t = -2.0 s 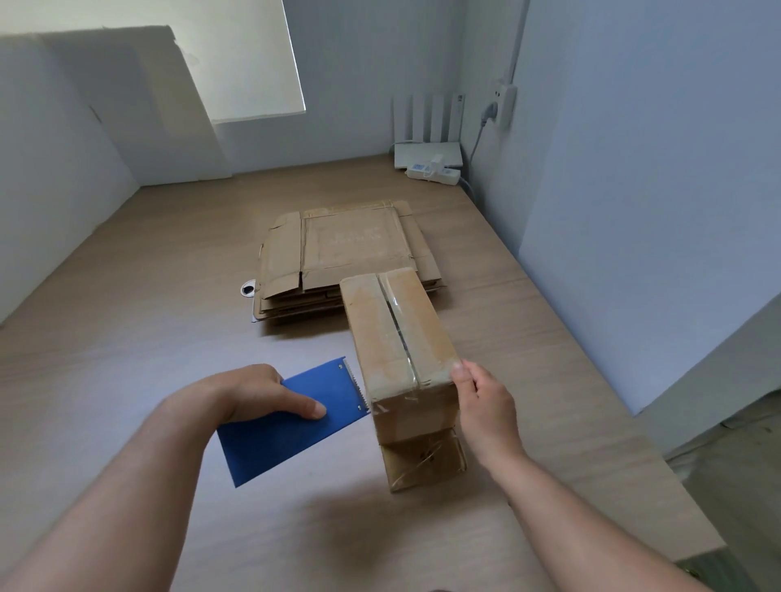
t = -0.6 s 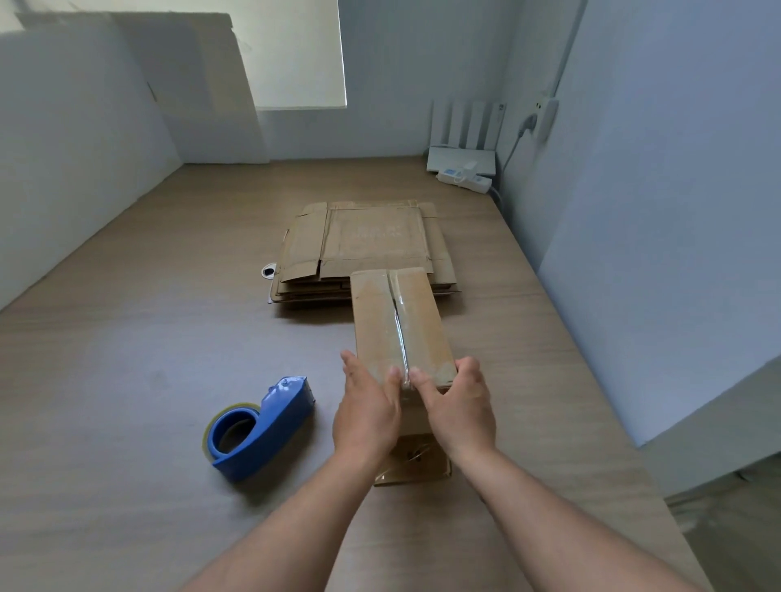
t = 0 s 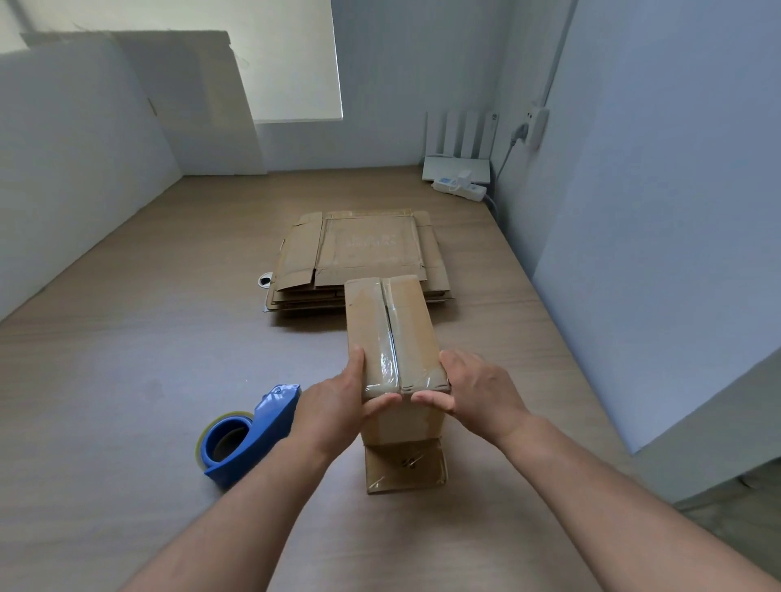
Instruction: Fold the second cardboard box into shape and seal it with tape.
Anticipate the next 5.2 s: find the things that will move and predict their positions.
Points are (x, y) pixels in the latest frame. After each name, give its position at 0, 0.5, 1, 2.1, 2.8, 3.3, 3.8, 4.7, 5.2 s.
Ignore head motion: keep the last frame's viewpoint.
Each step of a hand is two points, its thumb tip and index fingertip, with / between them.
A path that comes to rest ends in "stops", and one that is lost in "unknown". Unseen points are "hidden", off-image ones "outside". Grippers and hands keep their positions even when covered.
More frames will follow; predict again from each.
narrow brown cardboard box: (395, 369) (400, 366) (393, 363) (386, 361) (415, 368) (443, 378) (417, 350) (379, 363) (376, 360)
left hand: (399, 391)/(367, 338) (368, 396)/(362, 357) (350, 390)/(349, 400) (351, 387)/(349, 374) (385, 320)/(355, 302) (393, 336)/(341, 319) (389, 366)/(306, 326) (341, 365)/(316, 338) (274, 448)/(243, 442)
right hand: (412, 378)/(447, 372) (442, 382)/(435, 359) (451, 389)/(446, 388) (419, 382)/(430, 359) (428, 399)/(464, 344) (475, 358)/(463, 322) (458, 341)/(470, 329) (405, 348)/(424, 314) (404, 346)/(424, 313)

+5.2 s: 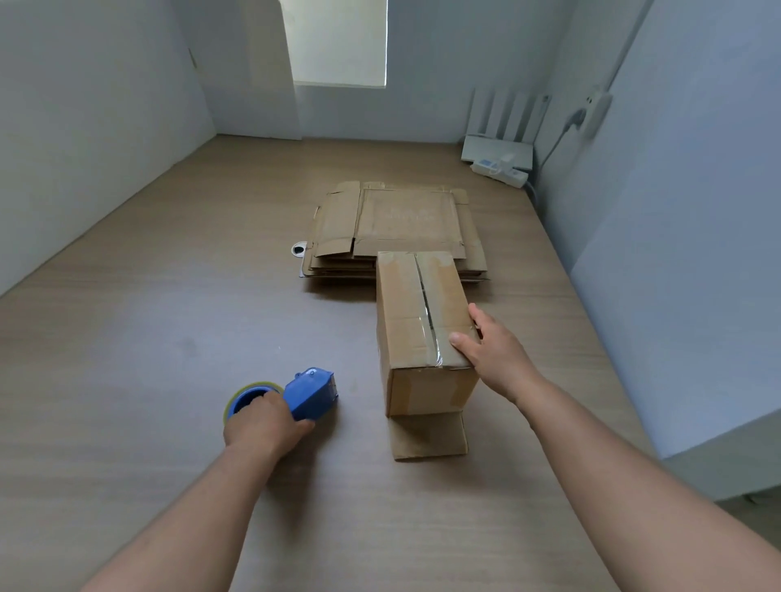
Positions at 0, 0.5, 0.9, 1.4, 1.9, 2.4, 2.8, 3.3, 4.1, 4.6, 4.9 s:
blue tape dispenser: (290, 398) (338, 336) (378, 332) (392, 312) (300, 361) (312, 365) (334, 361) (310, 358) (300, 377) (309, 391) (309, 391)
left hand: (309, 415)/(278, 406) (339, 364)/(335, 344) (372, 361)/(374, 333) (386, 337)/(372, 333) (312, 368)/(290, 369) (330, 372)/(299, 374) (347, 368)/(319, 372) (317, 368)/(297, 375) (302, 389)/(284, 380) (420, 337)/(371, 316) (404, 334)/(375, 316)
right hand: (450, 330)/(470, 298) (444, 305)/(456, 277) (430, 307)/(423, 305) (451, 290)/(449, 293) (500, 343)/(497, 353) (488, 352)/(483, 361) (489, 339)/(495, 360) (480, 346)/(488, 367) (474, 344)/(476, 356) (461, 336)/(474, 359) (465, 340)/(478, 359)

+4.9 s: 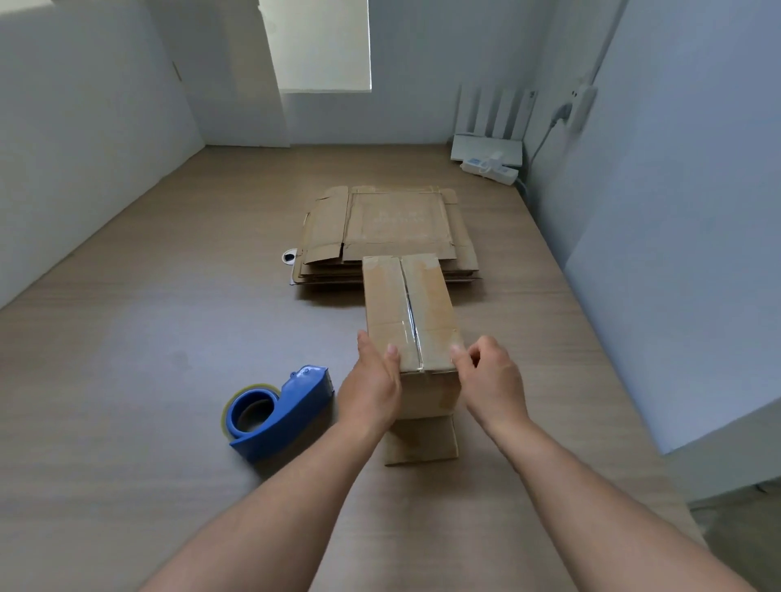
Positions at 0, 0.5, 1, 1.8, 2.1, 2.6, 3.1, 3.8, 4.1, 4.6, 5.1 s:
narrow brown cardboard box: (412, 347) (409, 351) (422, 347) (398, 342) (403, 338) (405, 331) (398, 328) (403, 331) (397, 329) (398, 374) (426, 242)
left hand: (391, 340)/(362, 323) (412, 367)/(383, 314) (383, 376)/(387, 328) (348, 364)/(343, 374) (356, 363)/(352, 368) (363, 357)/(364, 326) (383, 360)/(362, 313) (337, 357)/(374, 321) (354, 314)/(341, 294) (373, 314)/(354, 312) (339, 211)/(379, 238)
right hand: (455, 343)/(469, 362) (425, 360)/(444, 336) (466, 367)/(464, 337) (440, 365)/(437, 345) (445, 359)/(449, 356) (446, 360)/(445, 348) (400, 362)/(434, 311) (443, 363)/(438, 317) (434, 304)/(458, 289) (430, 306)/(443, 347) (461, 300)/(470, 235)

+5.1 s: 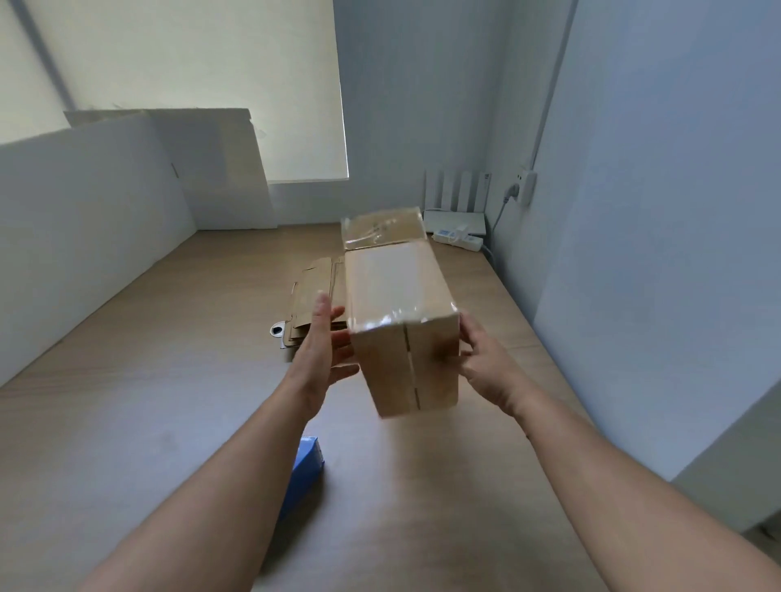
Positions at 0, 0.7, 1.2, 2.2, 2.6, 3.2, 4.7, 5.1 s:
narrow brown cardboard box: (398, 315) (397, 387) (384, 396) (337, 383) (90, 576) hidden hidden hidden
left hand: (324, 292)/(360, 310) (344, 346)/(370, 372) (380, 405)/(353, 415) (279, 427)/(280, 458) outside unknown
right hand: (436, 361)/(439, 303) (439, 347)/(429, 370) (423, 385)/(427, 407) (402, 368)/(412, 391) (202, 491)/(212, 503) outside unknown

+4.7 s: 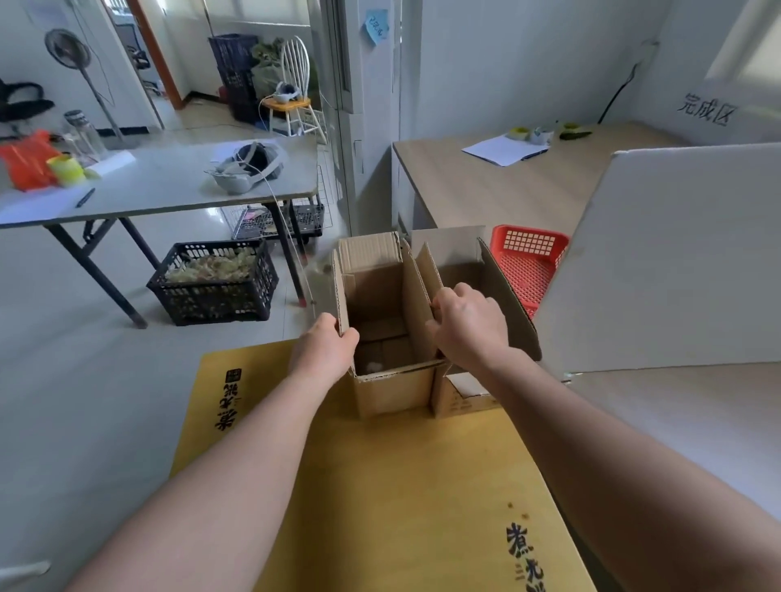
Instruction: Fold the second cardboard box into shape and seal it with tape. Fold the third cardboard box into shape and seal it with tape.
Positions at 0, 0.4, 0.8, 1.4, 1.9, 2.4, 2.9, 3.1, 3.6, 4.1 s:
left hand: (349, 327)/(337, 328) (394, 337)/(374, 296) outside/(599, 550) unknown
right hand: (432, 309)/(436, 299) (488, 353)/(488, 356) outside unknown

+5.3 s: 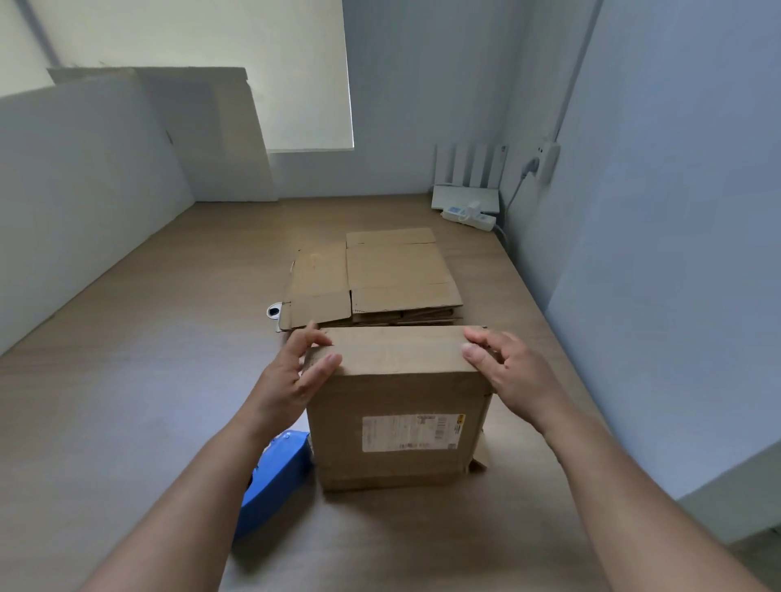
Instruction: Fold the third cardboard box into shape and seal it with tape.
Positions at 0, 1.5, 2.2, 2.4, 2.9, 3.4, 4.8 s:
blue tape dispenser: (272, 482) (272, 482) (264, 463) (251, 422) (386, 372) (385, 376) (388, 362)
wide cardboard box with white label: (397, 406) (418, 418) (411, 423) (412, 421) (418, 426) (427, 427) (424, 420)
left hand: (339, 356)/(339, 351) (389, 388)/(374, 361) (284, 479)/(253, 480) (261, 429)/(239, 437) (400, 399)/(377, 379) (394, 391)/(383, 376) (430, 353)/(385, 352)
right hand: (465, 345)/(462, 326) (479, 381)/(473, 355) (480, 377)/(475, 354) (479, 378)/(475, 353) (477, 378)/(474, 355) (459, 376)/(450, 360) (516, 364)/(512, 368)

